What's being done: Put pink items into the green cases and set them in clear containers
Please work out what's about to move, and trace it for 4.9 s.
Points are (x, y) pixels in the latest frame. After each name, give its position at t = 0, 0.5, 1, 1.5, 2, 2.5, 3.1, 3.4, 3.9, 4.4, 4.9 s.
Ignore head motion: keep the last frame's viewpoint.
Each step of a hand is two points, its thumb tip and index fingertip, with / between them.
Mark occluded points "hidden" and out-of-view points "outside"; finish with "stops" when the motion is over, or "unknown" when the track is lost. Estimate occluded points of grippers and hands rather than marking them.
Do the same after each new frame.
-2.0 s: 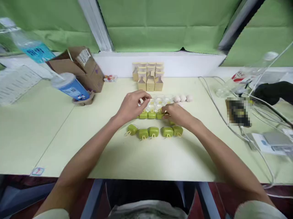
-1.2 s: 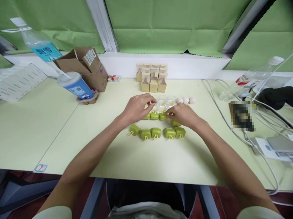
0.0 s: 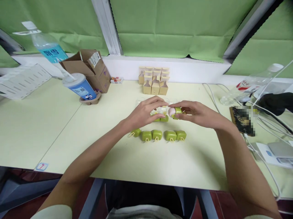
green case with yellow loop: (177, 113) (169, 105) (171, 105) (180, 105) (161, 113) (160, 109) (160, 107) (166, 111) (175, 119) (172, 118) (173, 120)
pale pink rounded item: (172, 112) (163, 107) (163, 103) (167, 104) (171, 115) (184, 111) stops
left hand: (166, 115)/(169, 107) (166, 109)/(168, 104) (168, 106)/(164, 101) (170, 109)/(167, 100) (172, 119)/(173, 110) (166, 116)/(169, 102) (163, 113)/(166, 96) (166, 116)/(176, 98) (136, 114)/(134, 114) (137, 114)/(136, 116) (137, 134)/(140, 129)
right hand: (172, 116)/(168, 110) (163, 105)/(161, 103) (172, 99)/(169, 97) (179, 97)/(176, 101) (164, 107)/(161, 108) (194, 110)/(191, 107) (180, 108)/(179, 104) (163, 111)/(166, 106) (176, 122)/(178, 117) (174, 122)/(175, 118) (171, 132)/(168, 131)

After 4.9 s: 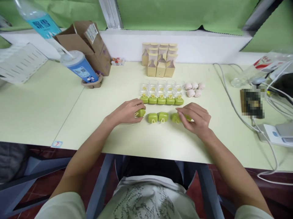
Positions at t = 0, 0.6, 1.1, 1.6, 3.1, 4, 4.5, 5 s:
green case with yellow loop: (141, 113) (159, 117) (161, 117) hidden (141, 111) (147, 104) stops
pale pink rounded item: hidden (166, 118) (165, 121) (166, 122) (208, 94) (208, 92) stops
left hand: (142, 117)/(145, 111) (162, 124)/(165, 104) (161, 124)/(166, 104) (158, 122)/(165, 105) (142, 115)/(145, 108) (141, 111)/(147, 107) (142, 113)/(146, 111) (154, 124)/(159, 114)
right hand: (177, 113)/(174, 112) (164, 122)/(161, 111) (163, 125)/(158, 119) (162, 123)/(161, 117) (208, 92)/(209, 90) (207, 93)/(208, 90) (203, 97)/(205, 89) (204, 94)/(212, 83)

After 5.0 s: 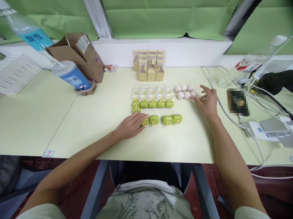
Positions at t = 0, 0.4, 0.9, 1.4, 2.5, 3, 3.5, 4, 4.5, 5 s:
green case with yellow loop: (145, 122) (151, 114) (151, 116) (152, 114) (145, 111) stops
pale pink rounded item: hidden (155, 114) (154, 119) (155, 121) (182, 101) stops
left hand: (146, 127)/(149, 117) (146, 111)/(153, 106) (153, 124)/(156, 108) (151, 121)/(155, 104) (142, 115)/(150, 112) (146, 113)/(147, 107) (136, 110)/(136, 103) (143, 113)/(134, 95) (128, 101)/(128, 100) (131, 103)/(131, 103)
right hand: (193, 95)/(199, 85) (156, 122)/(154, 106) (155, 123)/(153, 111) (155, 124)/(153, 115) (184, 104)/(181, 96) (165, 117)/(161, 114) (155, 127)/(152, 118) (155, 126)/(153, 116) (155, 115)/(154, 110) (170, 106)/(168, 104)

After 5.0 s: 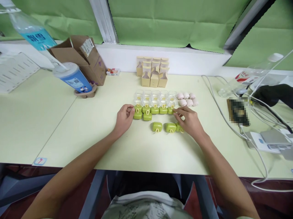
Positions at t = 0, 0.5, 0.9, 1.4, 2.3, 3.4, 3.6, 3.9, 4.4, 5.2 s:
green case with yellow loop: (157, 127) (157, 127) (157, 127) (156, 127) (150, 125) hidden hidden (148, 125) (153, 127) (155, 126)
pale pink rounded item: hidden hidden hidden hidden (155, 124) (152, 127) (154, 127) (153, 126) (196, 106) (190, 108)
left hand: (134, 108)/(133, 108) (134, 109)/(134, 108) (134, 109)/(134, 108) (133, 108)/(133, 107) (152, 133)/(153, 121) (148, 125)/(154, 120) (149, 124)/(155, 120) (147, 124)/(153, 120) (155, 134)/(159, 124) (153, 133)/(152, 116)
right hand: (174, 113)/(171, 111) (152, 125)/(151, 121) (150, 125)/(149, 120) (154, 136)/(152, 123) (154, 129)/(151, 116) (152, 130)/(151, 121) (153, 130)/(151, 121) (153, 131)/(152, 121) (191, 106)/(194, 101) (161, 129)/(153, 124)

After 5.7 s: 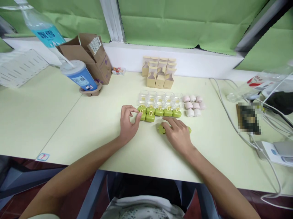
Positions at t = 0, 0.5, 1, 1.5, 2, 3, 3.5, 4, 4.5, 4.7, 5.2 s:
green case with yellow loop: (162, 129) (163, 127) (159, 127) (158, 121) (158, 119) stops
green case with yellow loop: hidden hidden hidden hidden hidden (178, 124) (166, 131) (166, 133) (157, 132) (156, 132) (160, 134)
pale pink rounded item: hidden hidden hidden hidden hidden hidden hidden (169, 138) (162, 133) (162, 134) (182, 126)
left hand: (139, 112)/(138, 114) (137, 110)/(137, 114) (138, 111)/(138, 113) (137, 114)/(137, 112) (137, 114)/(138, 112) (141, 116)/(140, 113) (161, 142)/(160, 125) (160, 137)/(164, 126) (161, 138)/(164, 125) (159, 135)/(164, 126) (157, 134)/(163, 125)
right hand: (170, 124)/(163, 125) (171, 126)/(164, 127) (164, 131)/(159, 133) (158, 131)/(156, 124) (158, 129)/(158, 124) (175, 129)/(173, 117) (164, 137)/(167, 121) (159, 138)/(163, 122) (161, 139)/(158, 128) (159, 140)/(158, 127) (183, 126)/(183, 118)

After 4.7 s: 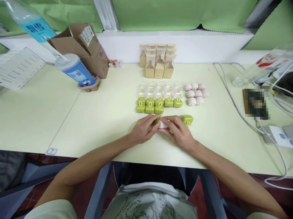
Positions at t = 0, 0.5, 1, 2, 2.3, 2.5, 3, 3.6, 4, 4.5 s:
green case with yellow loop: (157, 122) (160, 123) (161, 117) (172, 111) (170, 110) stops
green case with yellow loop: (187, 120) (187, 120) (187, 120) (187, 120) (187, 120) (187, 120) (187, 120) (168, 125) (158, 121) (159, 119)
pale pink rounded item: (163, 123) (183, 113) (208, 101) stops
pale pink rounded item: hidden hidden hidden hidden hidden hidden hidden (163, 130) (159, 127) (161, 125)
left hand: (160, 125)/(164, 116) (158, 124)/(163, 115) (158, 123)/(164, 112) (141, 108)/(139, 100) (141, 108)/(140, 101) (140, 108)/(140, 101) (142, 108)/(140, 102) (164, 133)/(171, 124) (160, 121)/(160, 116) (157, 123)/(164, 111)
right hand: (161, 130)/(158, 117) (185, 114)/(185, 106) (206, 98)/(208, 99) (169, 114)/(171, 107) (170, 113)/(172, 113) (171, 113)/(171, 115) (175, 115)/(177, 113) (164, 128)/(163, 117) (159, 130)/(159, 120) (160, 128)/(159, 117)

